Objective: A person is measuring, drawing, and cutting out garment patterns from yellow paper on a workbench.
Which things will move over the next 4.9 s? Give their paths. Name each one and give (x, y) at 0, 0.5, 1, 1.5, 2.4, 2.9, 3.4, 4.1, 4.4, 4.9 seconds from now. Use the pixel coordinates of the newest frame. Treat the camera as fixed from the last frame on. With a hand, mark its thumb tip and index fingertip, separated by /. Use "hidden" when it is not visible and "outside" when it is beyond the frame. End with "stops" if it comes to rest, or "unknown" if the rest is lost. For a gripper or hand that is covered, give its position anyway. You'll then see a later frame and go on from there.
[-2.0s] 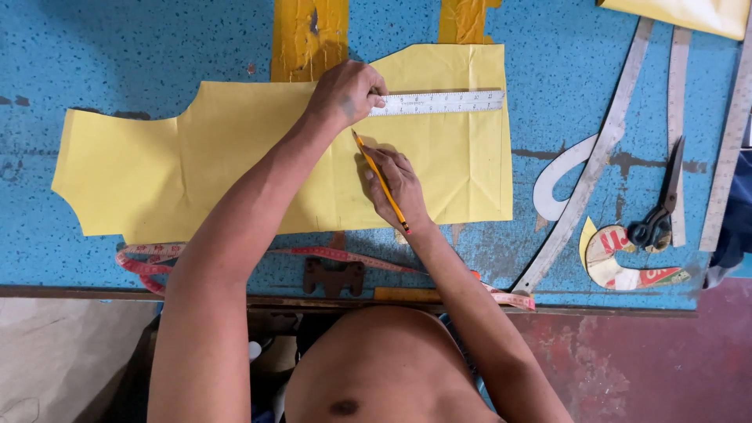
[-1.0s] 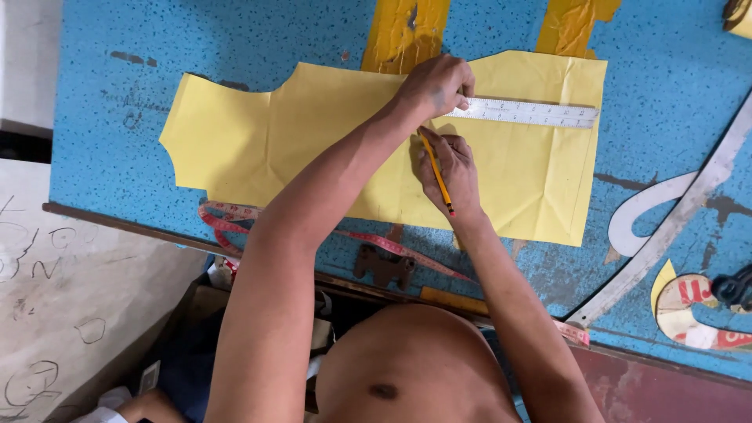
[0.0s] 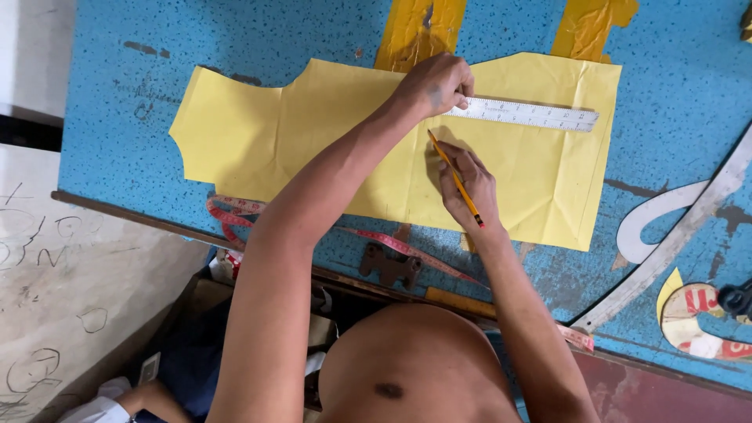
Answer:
orange pencil: (456, 179) (457, 178) (435, 171) (428, 166) (559, 183) (572, 177) (570, 179) (564, 275) (586, 280) (598, 217)
short straight metal ruler: (513, 113) (511, 112) (512, 113) (513, 113) (486, 145) (523, 171) (530, 175) (524, 174) (527, 178) (451, 142)
yellow paper garment pattern: (399, 146) (399, 146) (399, 146) (399, 146) (399, 146) (399, 146) (399, 146) (399, 146) (399, 146) (442, 149)
left hand: (465, 108)/(470, 97) (461, 109)/(466, 97) (462, 110)/(467, 97) (462, 109)/(467, 97) (477, 185)/(486, 148) (515, 212)/(521, 156) (525, 220)/(527, 162) (517, 219)/(523, 161) (518, 222)/(525, 163) (450, 188)/(446, 129)
right hand: (446, 163)/(438, 144) (445, 163)/(439, 145) (423, 154)/(419, 130) (415, 146)/(412, 126) (553, 167)/(550, 148) (564, 163)/(554, 147) (563, 164)/(554, 148) (538, 239)/(536, 226) (571, 260)/(566, 236) (586, 202)/(595, 177)

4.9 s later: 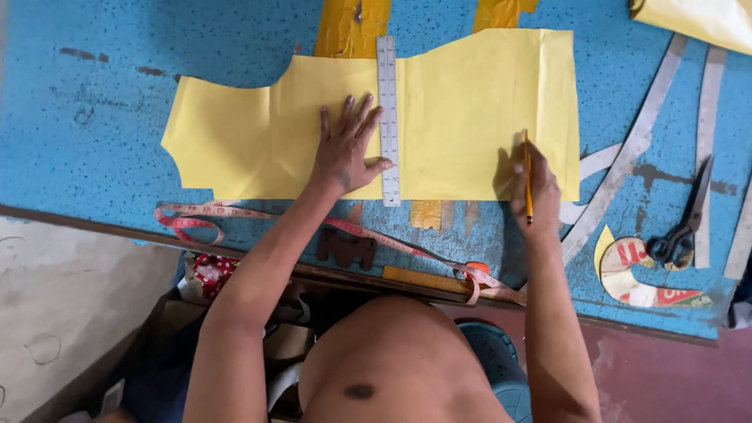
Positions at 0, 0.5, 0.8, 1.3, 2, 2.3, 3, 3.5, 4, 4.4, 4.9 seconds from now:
orange pencil: (528, 177) (427, 143) (427, 138) (426, 139) (436, 260) (461, 211) (346, 159) (333, 149) (419, 190) (431, 151) (403, 136)
short straight metal ruler: (389, 121) (396, 133) (395, 129) (395, 129) (392, 128) (369, 127) (373, 132) (381, 136) (404, 131) (364, 126) (360, 124)
left hand: (394, 164)/(384, 110) (399, 175)/(395, 121) (400, 174)/(395, 122) (397, 174)/(396, 122) (394, 171)/(391, 120) (373, 171)/(373, 121) outside unknown
right hand: (515, 165)/(521, 142) (415, 136)/(415, 115) (417, 131)/(412, 111) (417, 129)/(414, 110) (419, 244)/(415, 227) (439, 205)/(433, 186) (338, 170)/(336, 150) (332, 178)/(325, 166) (411, 207)/(389, 169) (422, 148)/(424, 125) (393, 129)/(389, 110)

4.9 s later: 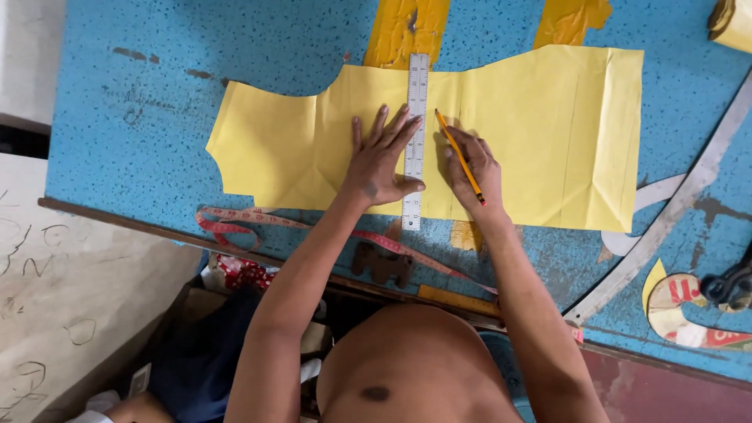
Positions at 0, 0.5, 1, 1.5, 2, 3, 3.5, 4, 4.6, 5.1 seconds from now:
orange pencil: (459, 157) (459, 155) (459, 156) (455, 156) (457, 263) (488, 201) (485, 195) (541, 268) outside outside
short straight metal ruler: (415, 142) (419, 144) (422, 146) (423, 145) (423, 146) (471, 169) hidden hidden hidden hidden
left hand: (425, 186)/(418, 120) (424, 194)/(423, 123) (426, 198)/(427, 128) (425, 200)/(428, 128) (423, 201)/(427, 127) outside outside outside outside outside
right hand: (451, 150)/(448, 130) (451, 144)/(445, 127) (452, 147)/(446, 129) (447, 148)/(443, 128) (451, 237)/(441, 229) (475, 205)/(478, 187) (469, 229)/(469, 213) (525, 305)/(519, 279) outside/(653, 418) outside

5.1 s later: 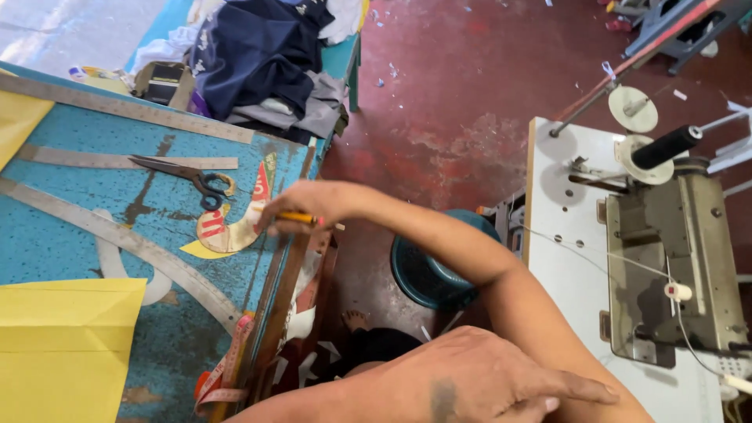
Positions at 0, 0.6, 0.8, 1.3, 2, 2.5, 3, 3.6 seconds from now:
orange pencil: (296, 217) (311, 77) (312, 209) hidden hidden hidden hidden hidden
left hand: (537, 394)/(611, 393) (524, 389)/(519, 386) (504, 398)/(506, 377) (397, 356)/(398, 311) (328, 353)/(318, 333) (332, 363)/(323, 342) (332, 368)/(322, 347) (335, 363)/(327, 336)
right hand: (271, 228)/(262, 230) (271, 106)/(252, 105) (295, 230)/(285, 225) (411, 302)/(406, 307) (434, 320)/(433, 324) (438, 338)/(437, 344) (429, 327)/(431, 330) (419, 320)/(421, 326)

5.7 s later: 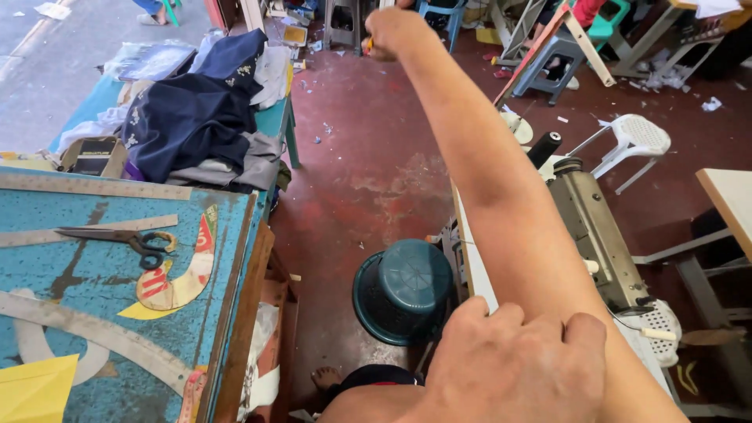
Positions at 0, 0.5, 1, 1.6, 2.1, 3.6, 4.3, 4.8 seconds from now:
orange pencil: (368, 45) (364, 47) (355, 51) (341, 241) (337, 293) (320, 305) (336, 182) (366, 124)
left hand: (547, 356)/(554, 356) (462, 325)/(486, 324) (395, 343)/(401, 309) (371, 339)/(394, 335) (449, 287)/(433, 340) (527, 345)/(518, 363) (460, 347)/(514, 353) (417, 339)/(457, 369)

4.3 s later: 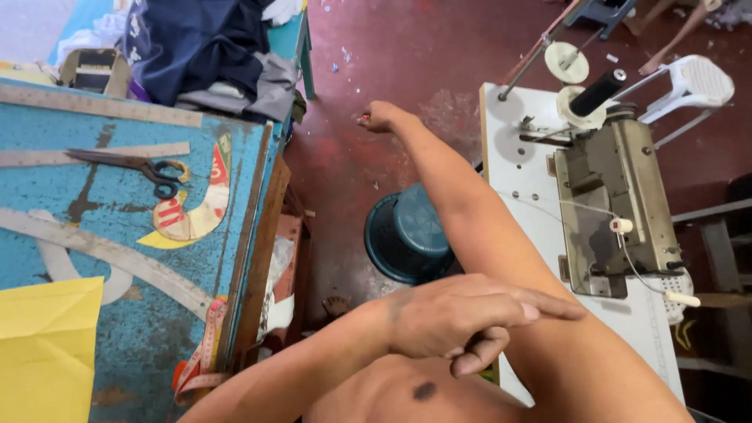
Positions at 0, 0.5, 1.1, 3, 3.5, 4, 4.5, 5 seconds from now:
orange pencil: (364, 116) (407, 48) hidden hidden hidden hidden (81, 371) outside
left hand: (530, 311)/(585, 321) (465, 293)/(505, 327) (520, 250)/(553, 285) (227, 357)/(237, 321) (119, 371)/(138, 300) outside outside outside
right hand: (357, 122)/(364, 122) (382, 45)/(377, 58) (367, 143)/(375, 149) (368, 277)/(374, 284) (402, 240)/(402, 242) unknown

